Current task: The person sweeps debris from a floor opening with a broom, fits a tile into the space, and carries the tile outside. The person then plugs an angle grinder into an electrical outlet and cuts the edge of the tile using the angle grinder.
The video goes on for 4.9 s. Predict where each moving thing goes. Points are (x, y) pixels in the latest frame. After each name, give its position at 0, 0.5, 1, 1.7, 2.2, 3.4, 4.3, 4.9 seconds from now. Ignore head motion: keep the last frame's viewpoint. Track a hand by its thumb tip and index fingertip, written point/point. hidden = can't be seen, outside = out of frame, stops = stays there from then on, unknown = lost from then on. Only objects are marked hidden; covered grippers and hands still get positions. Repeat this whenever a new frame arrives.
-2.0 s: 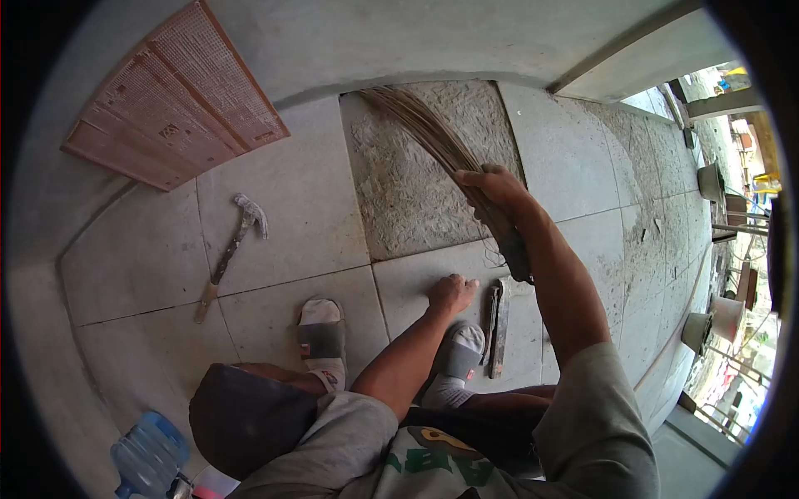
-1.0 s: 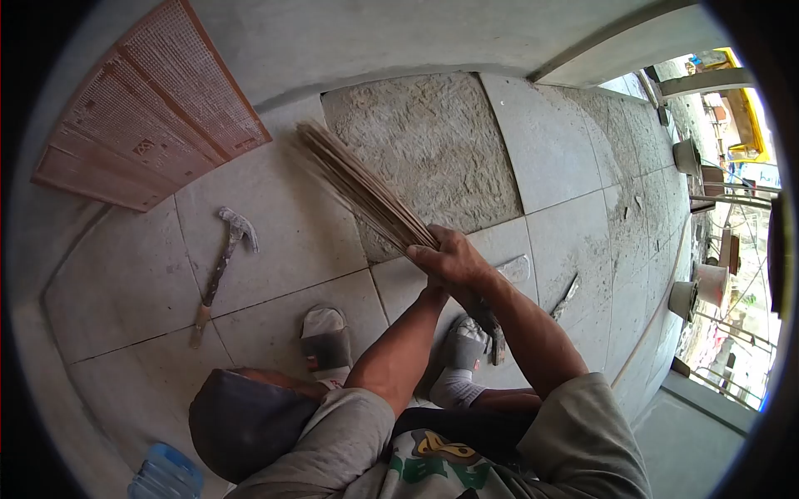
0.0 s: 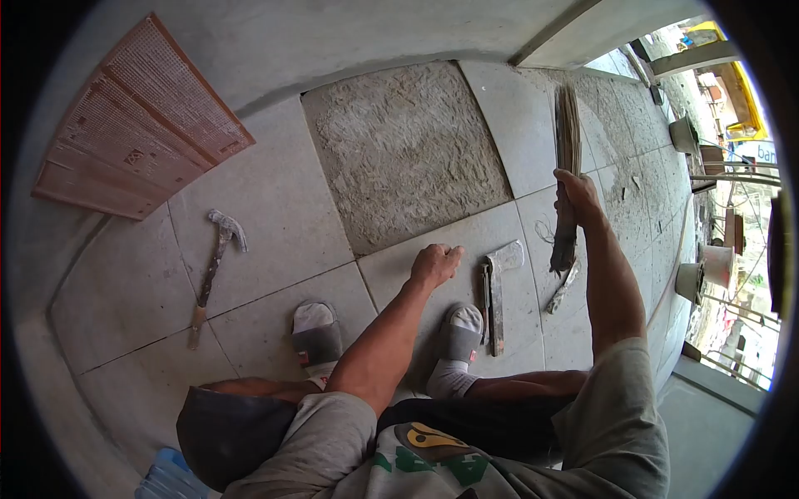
stick broom: (568, 175) (597, 225) (596, 233) (566, 176) (544, 169) (592, 262) (431, 294) (499, 283)
left hand: (462, 249)/(452, 266) (403, 210)/(404, 228) (377, 207)/(364, 207) (443, 262)/(435, 252) (387, 226)/(378, 221) (274, 183)/(270, 182) (267, 215)/(257, 197) (284, 227)/(277, 215)
right hand: (553, 172)/(557, 184) (583, 215)/(582, 229) (582, 225)/(577, 240) (544, 187)/(546, 199) (521, 188)/(528, 198) (574, 269)/(571, 281) (444, 319)/(450, 303) (507, 310)/(522, 296)

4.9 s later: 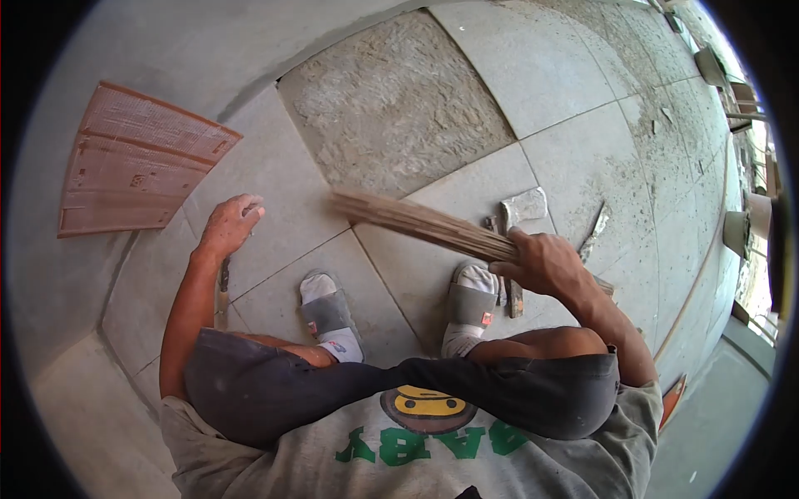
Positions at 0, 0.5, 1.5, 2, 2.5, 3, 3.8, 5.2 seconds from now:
stick broom: (462, 237) (637, 149) (564, 53) (490, 86) (671, 134) (609, 160) (641, 187) (641, 187)
large square floor tile: (140, 162) (140, 162) (140, 162) (140, 162) (140, 162) (140, 162) (140, 162) (138, 204)
claw hammer: (225, 284) (225, 284) (225, 284) (225, 284) (225, 284) (225, 284) (219, 257) (233, 311)
left hand: (263, 209)/(259, 199) (285, 208)/(282, 199) (306, 180)/(309, 176) (301, 169)/(303, 165) (270, 161)/(275, 162) (248, 216)/(236, 203) (237, 262)/(225, 259) (90, 273)/(100, 256)
right hand: (499, 268)/(520, 251) (650, 198)/(668, 196) (625, 93)/(608, 57) (574, 136)/(568, 91) (704, 161)/(699, 139) (634, 204)/(646, 192) (488, 248)/(512, 217) (138, 119)/(168, 136)

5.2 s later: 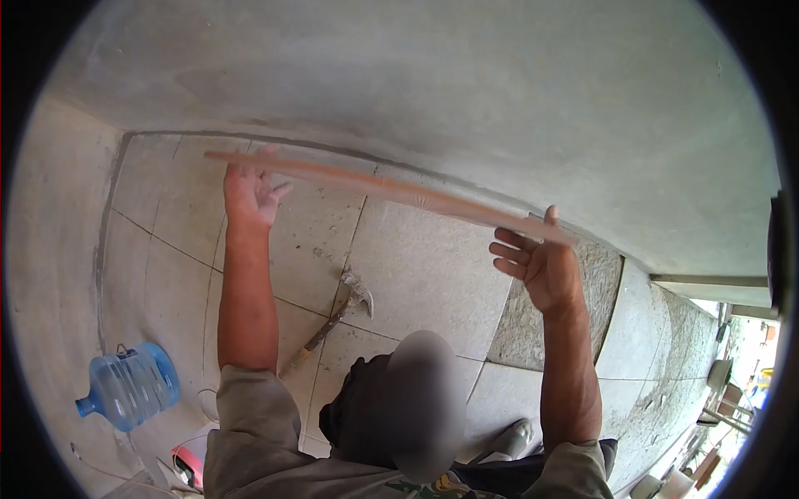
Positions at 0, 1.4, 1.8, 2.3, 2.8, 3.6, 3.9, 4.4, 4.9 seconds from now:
large square floor tile: (397, 193) (581, 337) (577, 315) (575, 312) (576, 313) (580, 319) stops
left hand: (237, 150)/(261, 145) (514, 340)/(509, 340) (511, 320)/(500, 321) (505, 312)/(497, 312) (518, 327)/(505, 317) (505, 373)/(519, 339) (502, 370)/(517, 339) stops
right hand: (554, 209)/(518, 222) (618, 349)/(614, 352) (614, 336)/(610, 337) (614, 339)/(613, 339) (593, 364)/(588, 371) (595, 365)/(590, 374) (594, 367)/(588, 371) (601, 379)/(597, 373) (586, 376)/(578, 378)

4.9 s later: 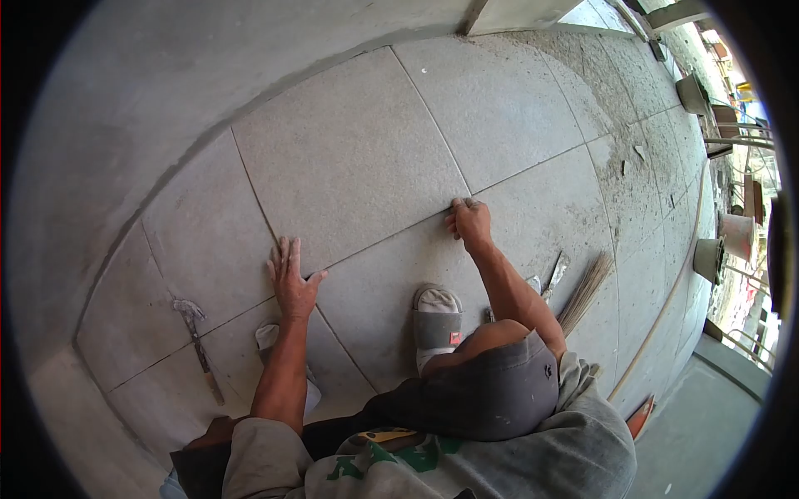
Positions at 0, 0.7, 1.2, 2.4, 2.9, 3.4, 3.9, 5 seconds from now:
large square floor tile: (347, 152) (350, 160) (358, 157) (362, 158) (362, 156) (375, 155) (380, 154) (359, 158)
left hand: (316, 276)/(295, 240) (322, 273)/(304, 241) (330, 270)/(303, 233) (336, 269)/(286, 254) (336, 269)/(290, 253) (383, 243)/(383, 192) (388, 238)/(399, 198) (454, 212)/(471, 176)
right hand: (454, 201)/(450, 209) (457, 199)/(454, 214) (446, 213)/(445, 221) (447, 208)/(436, 219) (448, 206)/(439, 215) (450, 207)/(441, 219) (447, 205)/(441, 216) (489, 356)/(497, 351)

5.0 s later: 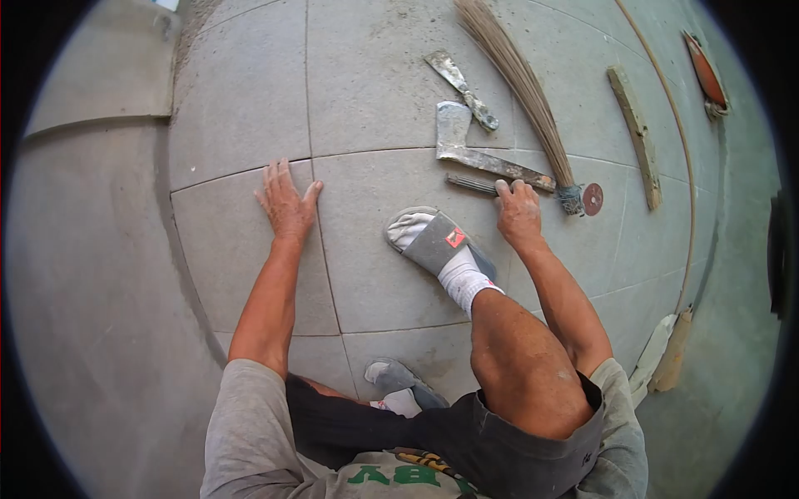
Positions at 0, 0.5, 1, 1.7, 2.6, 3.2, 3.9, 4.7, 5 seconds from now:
metal chisel: (481, 186) (348, 175) (329, 174) (326, 169) (324, 170) (331, 175) hidden hidden hidden
left hand: (317, 185)/(284, 160) (315, 210)/(280, 188) (317, 209)/(291, 182) unknown
right hand: (501, 204)/(503, 192) (390, 184)/(390, 174) (375, 185)/(369, 178) (378, 180)/(368, 171) (371, 179)/(365, 173) (383, 185)/(378, 176) (275, 219)/(244, 203) (264, 203)/(245, 183) (296, 201)/(280, 165)

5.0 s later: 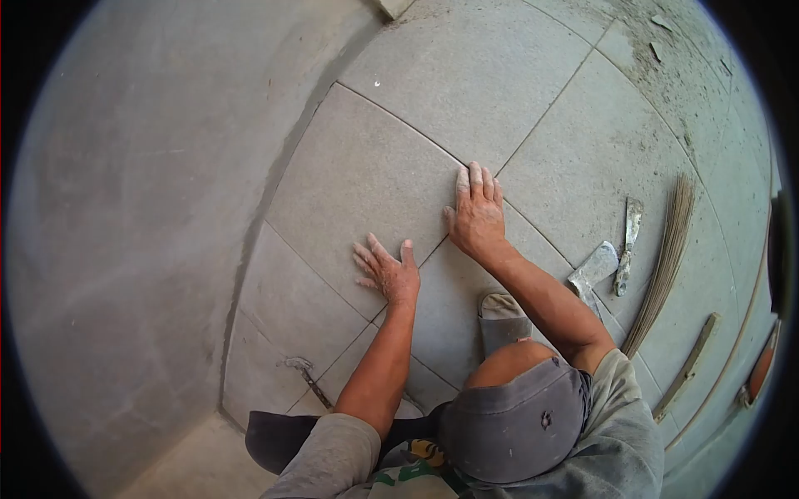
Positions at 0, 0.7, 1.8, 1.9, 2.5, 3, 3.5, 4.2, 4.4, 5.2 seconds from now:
large square floor tile: (360, 193) (360, 208) (362, 212) (359, 214) (359, 214) (337, 225) hidden hidden hidden hidden
left hand: (408, 245)/(365, 237) (363, 292)/(348, 307) (359, 290)/(343, 306) (352, 281)/(341, 297) (321, 285)/(339, 293) (293, 295)/(316, 304) (119, 436)/(169, 433) unknown
right hand: (449, 208)/(465, 169) (444, 191)/(465, 173) (456, 190)/(475, 178) (450, 191)/(468, 177) (436, 157)/(464, 165) (408, 154)/(446, 160) unknown

